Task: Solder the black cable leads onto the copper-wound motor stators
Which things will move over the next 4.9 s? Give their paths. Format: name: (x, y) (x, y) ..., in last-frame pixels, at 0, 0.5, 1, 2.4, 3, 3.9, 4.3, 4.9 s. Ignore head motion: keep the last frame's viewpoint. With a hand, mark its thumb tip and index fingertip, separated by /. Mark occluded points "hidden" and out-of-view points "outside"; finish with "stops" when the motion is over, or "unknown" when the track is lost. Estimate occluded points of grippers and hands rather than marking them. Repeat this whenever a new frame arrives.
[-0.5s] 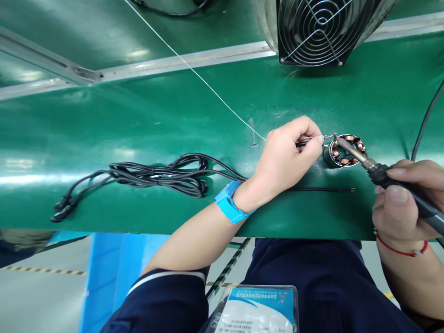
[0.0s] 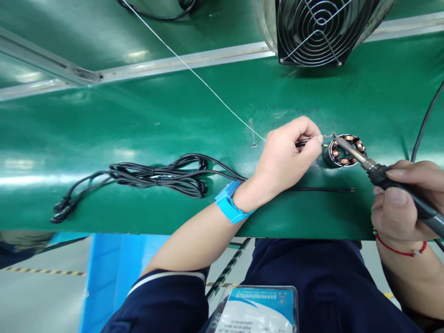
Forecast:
soldering iron: (391, 183) (397, 182) (403, 150) (380, 149) (426, 170) (396, 206) stops
bundled black cable: (162, 177) (163, 177) (159, 177) (143, 182) (149, 182) (158, 180) stops
thin silver solder wire: (201, 79) (200, 80) (190, 70) (175, 45) (192, 53) (198, 69) stops
left hand: (312, 137)/(315, 147) (312, 138)/(315, 147) (312, 139)/(314, 146) (315, 149)/(318, 157) (311, 149)/(315, 157) stops
right hand: (378, 190)/(382, 170) (385, 185)/(391, 162) (354, 143)/(372, 91) (338, 155)/(361, 110) (378, 162)/(413, 119) (363, 198)/(375, 185) (362, 200)/(372, 188) (364, 200)/(376, 187)

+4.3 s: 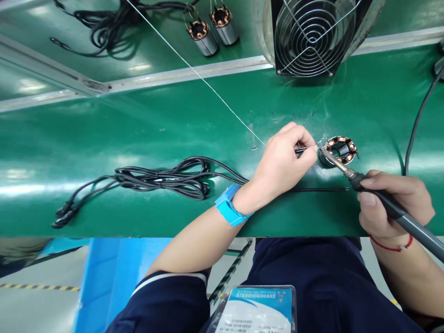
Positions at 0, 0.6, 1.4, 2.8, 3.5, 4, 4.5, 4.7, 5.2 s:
soldering iron: (382, 198) (382, 197) (408, 161) (370, 151) (370, 152) (402, 177) (388, 201) stops
bundled black cable: (165, 179) (166, 180) (165, 179) (152, 179) (158, 182) (166, 182) (173, 180) stops
thin silver solder wire: (203, 80) (205, 82) (202, 78) (204, 45) (193, 64) (210, 76) (212, 83) stops
left hand: (306, 148)/(309, 154) (307, 149)/(310, 155) (307, 149)/(311, 154) (324, 155)/(328, 160) (310, 154)/(315, 159) (313, 155)/(317, 160) stops
right hand: (354, 195)/(362, 182) (357, 194)/(365, 181) (360, 149)/(373, 106) (331, 160)/(356, 123) (334, 159)/(349, 121) (377, 176)/(404, 138) (370, 200)/(369, 184) (371, 200)/(371, 182) (370, 199)/(361, 185)

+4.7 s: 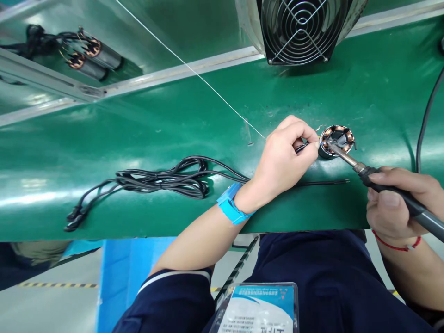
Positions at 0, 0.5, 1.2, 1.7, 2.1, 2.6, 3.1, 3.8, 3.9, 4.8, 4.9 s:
soldering iron: (390, 191) (388, 191) (388, 171) (383, 158) (361, 141) (360, 147) (357, 146) (369, 148) (365, 148) (354, 156) (355, 159)
copper-wound motor stator: (336, 142) (336, 142) (335, 142) (335, 144) (331, 151) (331, 162) stops
bundled black cable: (165, 179) (165, 180) (163, 181) (160, 183) (160, 182) (161, 187) (158, 185) (162, 180) (161, 179) stops
thin silver solder wire: (198, 76) (199, 77) (191, 70) (182, 65) (145, 50) stops
left hand: (309, 144)/(314, 149) (310, 143)/(315, 149) (311, 144)/(316, 149) (314, 145)/(315, 140) (314, 135)/(303, 143) (328, 142)/(323, 146) (324, 145)/(313, 149) (335, 149)/(323, 152) (334, 148)/(324, 152) (318, 141)/(310, 156) (320, 148)/(312, 160)
right hand: (372, 190)/(372, 171) (371, 189)/(361, 175) (360, 172)/(376, 136) (351, 157)/(363, 123) (332, 140)/(331, 112) (334, 141)/(335, 114) (341, 143)/(338, 114) (344, 145)/(346, 113) (342, 151)/(340, 120) (331, 159)/(327, 137) (332, 156)/(328, 138)

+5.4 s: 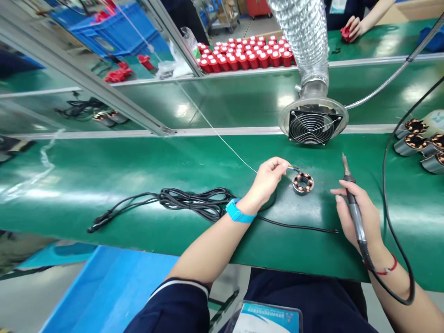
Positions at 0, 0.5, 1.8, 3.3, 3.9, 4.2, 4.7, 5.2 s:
soldering iron: (353, 205) (348, 212) outside (342, 200) (349, 197) (343, 199) (378, 208) (372, 219)
copper-wound motor stator: (303, 184) (278, 159) stops
copper-wound motor stator: hidden hidden (437, 162) (325, 204) (331, 200) (328, 201) (333, 196) (331, 198)
left hand: (287, 164)/(288, 168) (269, 156)/(268, 152) (306, 199)/(308, 204) (318, 200)/(315, 209) (317, 207)/(316, 213) (324, 207)/(324, 218) (319, 222)/(319, 224) (323, 223)/(320, 221)
right hand: (337, 199)/(337, 182) (332, 203)/(330, 186) (433, 171)/(436, 163) (318, 213)/(322, 197) (325, 208)/(330, 190) (323, 211)/(325, 195) (351, 207)/(361, 190) (340, 219)/(356, 199)

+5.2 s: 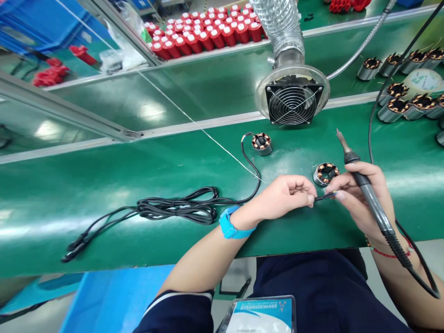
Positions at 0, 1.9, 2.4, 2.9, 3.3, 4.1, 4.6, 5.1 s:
soldering iron: (364, 187) (357, 190) (352, 204) (355, 201) (346, 190) (327, 175) (342, 181) (360, 218)
copper-wound motor stator: (326, 175) (326, 175) (326, 175) (326, 175) (326, 175) (318, 177) stops
thin silver solder wire: (198, 127) (198, 127) (198, 127) (198, 127) (198, 127) (198, 127) (200, 135) (209, 138)
left hand: (317, 201)/(314, 200) (298, 180)/(297, 184) (296, 180)/(295, 183) (296, 179)/(295, 183) (297, 180)/(295, 183) (297, 175)/(295, 177) (297, 184)/(298, 188) (297, 189)/(299, 193)
right hand: (333, 194)/(347, 171) (346, 192)/(349, 175) (340, 205)/(343, 197) (338, 203)/(346, 195) (330, 194)/(342, 169) (308, 184)/(308, 158) (320, 178)/(325, 152) (346, 221)/(350, 213)

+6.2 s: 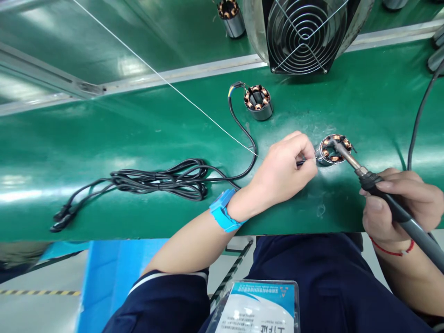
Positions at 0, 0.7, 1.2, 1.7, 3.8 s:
soldering iron: (388, 199) (387, 192) (387, 187) (372, 162) hidden
bundled black cable: (162, 180) (163, 180) (162, 180) (162, 181) (138, 180)
left hand: (304, 160)/(306, 167) (306, 160)/(306, 168) (306, 159)/(306, 168) (307, 159)/(308, 166) (215, 31)/(208, 24)

